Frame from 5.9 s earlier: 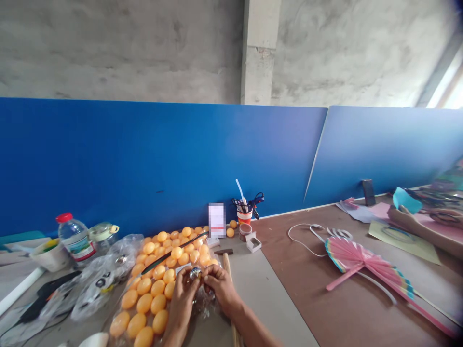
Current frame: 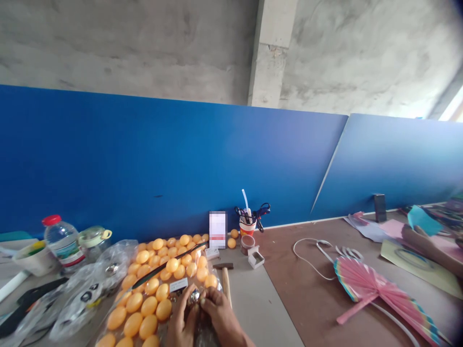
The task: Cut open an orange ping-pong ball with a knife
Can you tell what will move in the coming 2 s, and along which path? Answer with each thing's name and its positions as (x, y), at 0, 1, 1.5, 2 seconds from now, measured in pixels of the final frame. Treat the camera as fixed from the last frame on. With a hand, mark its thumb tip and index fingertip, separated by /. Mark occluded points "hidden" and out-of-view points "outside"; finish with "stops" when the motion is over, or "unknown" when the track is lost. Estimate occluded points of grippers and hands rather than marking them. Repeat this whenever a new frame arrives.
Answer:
right hand: (195, 298)/(202, 304) (196, 299)/(203, 302) (198, 296)/(204, 298) (226, 276)/(225, 280)

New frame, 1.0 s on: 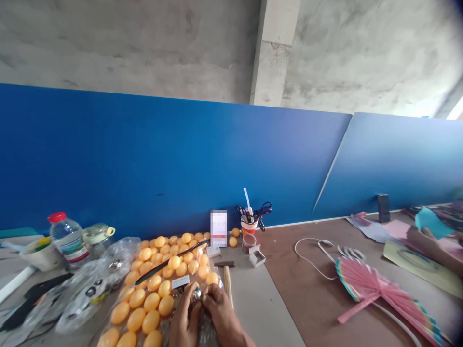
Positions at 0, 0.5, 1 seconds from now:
right hand: (197, 295)/(205, 299) (200, 293)/(206, 295) (227, 273)/(227, 277)

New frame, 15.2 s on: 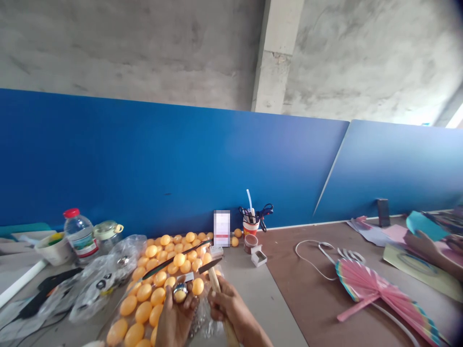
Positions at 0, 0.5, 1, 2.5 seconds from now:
ping-pong ball covered in silver tacks: (180, 293) (185, 286) stops
left hand: (176, 280)/(183, 280) (179, 282)/(184, 273) (186, 282)/(184, 279) (185, 276)/(190, 284)
right hand: (207, 294)/(209, 286) (206, 299)/(205, 285) (206, 299)/(204, 285) (206, 304)/(204, 290)

